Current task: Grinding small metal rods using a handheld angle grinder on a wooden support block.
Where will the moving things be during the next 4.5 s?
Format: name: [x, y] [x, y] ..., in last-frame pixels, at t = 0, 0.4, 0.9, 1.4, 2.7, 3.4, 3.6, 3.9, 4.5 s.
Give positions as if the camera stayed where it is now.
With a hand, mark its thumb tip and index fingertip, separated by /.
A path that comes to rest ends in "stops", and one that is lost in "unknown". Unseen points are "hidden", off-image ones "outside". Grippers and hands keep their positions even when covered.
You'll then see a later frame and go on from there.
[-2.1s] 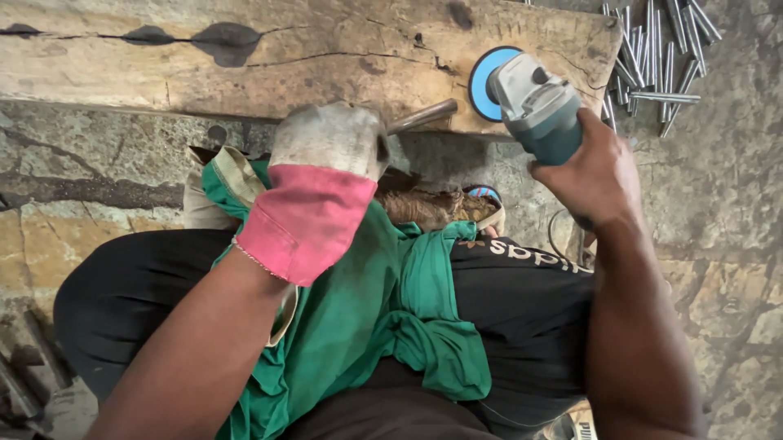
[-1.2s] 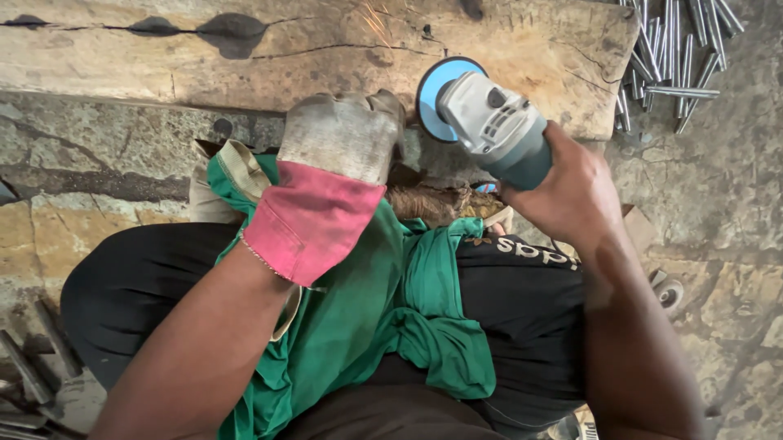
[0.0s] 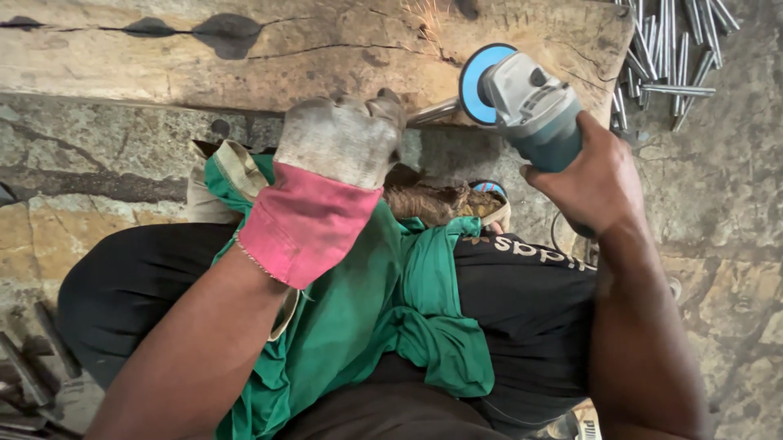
angle grinder with blue disc: [538, 116] [504, 125] [518, 118] [526, 116] [537, 112] [534, 112] [504, 128] [524, 117] [525, 108]
right hand: [527, 175]/[557, 131] [498, 181]/[530, 130] [505, 177]/[543, 134] [509, 175]/[548, 133] [515, 169]/[553, 124] [514, 168]/[553, 121] [499, 185]/[534, 130] [508, 173]/[547, 126] [514, 167]/[554, 115]

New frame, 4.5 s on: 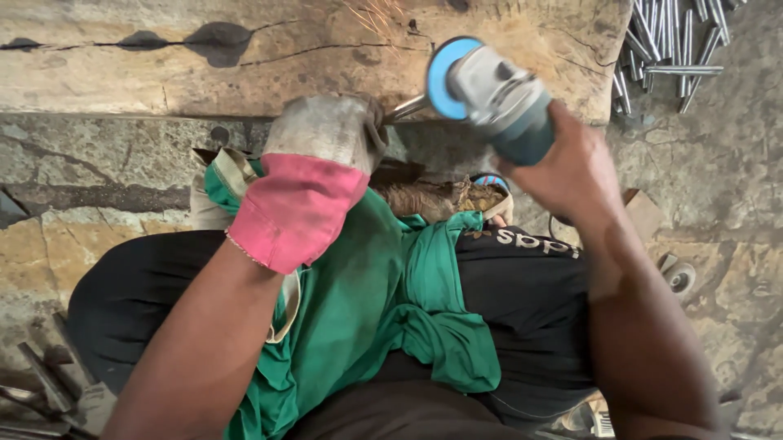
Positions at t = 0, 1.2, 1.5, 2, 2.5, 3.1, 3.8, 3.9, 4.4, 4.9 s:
angle grinder with blue disc: [508, 109] [526, 137] [531, 130] [537, 129] [538, 138] [572, 96] [616, 101] [612, 104] [600, 112] [595, 118]
small steel rod: [399, 112] [406, 109] [410, 107] [419, 100] [408, 107] [417, 98] [389, 94] [382, 102] [366, 112] [366, 86]
left hand: [369, 136]/[369, 129] [361, 132]/[362, 112] [361, 136]/[359, 129] [355, 137]/[353, 127] [360, 124]/[357, 120] [370, 151]/[374, 148] [411, 196]/[444, 165] [415, 204]/[449, 172] [415, 141]/[406, 133] [357, 61]/[349, 65]
right hand: [502, 165]/[537, 114] [518, 188]/[547, 150] [521, 181]/[546, 146] [528, 181]/[553, 142] [530, 185]/[551, 152] [543, 153]/[580, 115] [570, 143]/[602, 122] [567, 147]/[598, 123] [558, 155]/[596, 126] [556, 163]/[590, 132]

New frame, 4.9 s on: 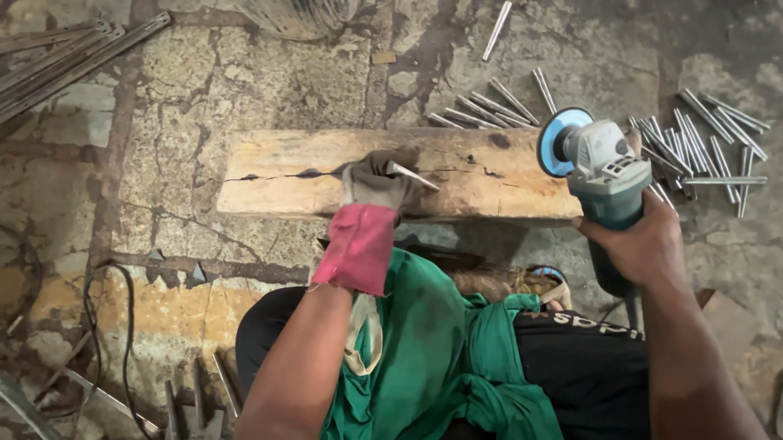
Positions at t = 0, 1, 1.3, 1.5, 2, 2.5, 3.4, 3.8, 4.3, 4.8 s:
angle grinder with blue disc: [608, 183] [583, 189] [565, 190] [553, 191] [522, 193] [538, 185] [549, 181] [523, 193] [521, 185] [507, 194]
small steel rod: [412, 176] [456, 202] [458, 197] [458, 195] [452, 199] [455, 195] [453, 197] [451, 201] [446, 199] [442, 200]
left hand: [405, 161]/[401, 164] [427, 210]/[421, 216] [432, 211]/[422, 215] [427, 207]/[424, 212] [436, 211]/[423, 217] [424, 201]/[424, 211] [430, 212]/[432, 211] [428, 215]/[421, 216] [434, 214]/[423, 213] [431, 212]/[415, 215]
right hand: [579, 223]/[610, 195] [575, 231]/[604, 200] [562, 230]/[588, 199] [555, 229]/[578, 198] [526, 233]/[550, 196] [532, 223]/[564, 189] [545, 220]/[572, 183] [526, 231]/[555, 192] [522, 222]/[552, 183] [514, 232]/[540, 196]

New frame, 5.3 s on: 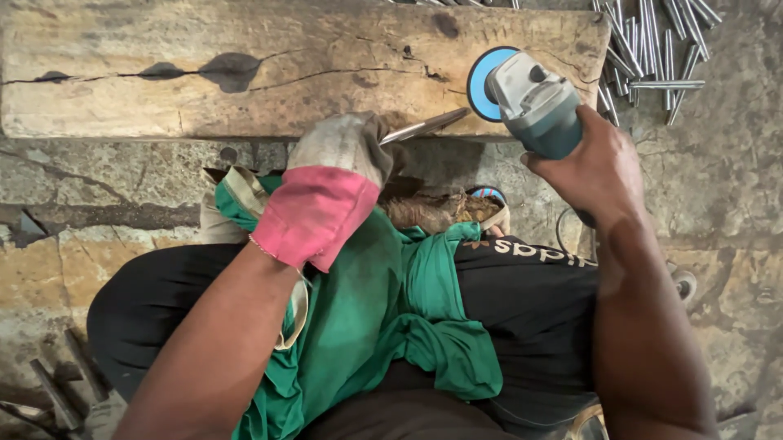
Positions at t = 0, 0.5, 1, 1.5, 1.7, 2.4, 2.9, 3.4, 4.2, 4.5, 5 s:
angle grinder with blue disc: [541, 110] [501, 123] [515, 107] [493, 119] [524, 108] [514, 96] [512, 108] [480, 125] [491, 118] [528, 110] [517, 118]
left hand: [380, 137]/[378, 142] [387, 142]/[381, 140] [383, 143]/[375, 143] [391, 140]/[378, 143] [385, 134]/[378, 138] [389, 144]/[381, 145] [381, 138]/[379, 141] [407, 149]/[388, 139] [402, 151]/[381, 140] [396, 143]/[389, 138] [396, 145]/[392, 137]
right hand: [528, 162]/[564, 122] [497, 175]/[531, 126] [502, 156]/[541, 119] [489, 168]/[531, 125] [505, 162]/[552, 117] [509, 146]/[545, 108] [516, 156]/[544, 113] [494, 173]/[516, 134] [499, 169]/[523, 131] [530, 160]/[557, 117] [517, 165]/[545, 119]

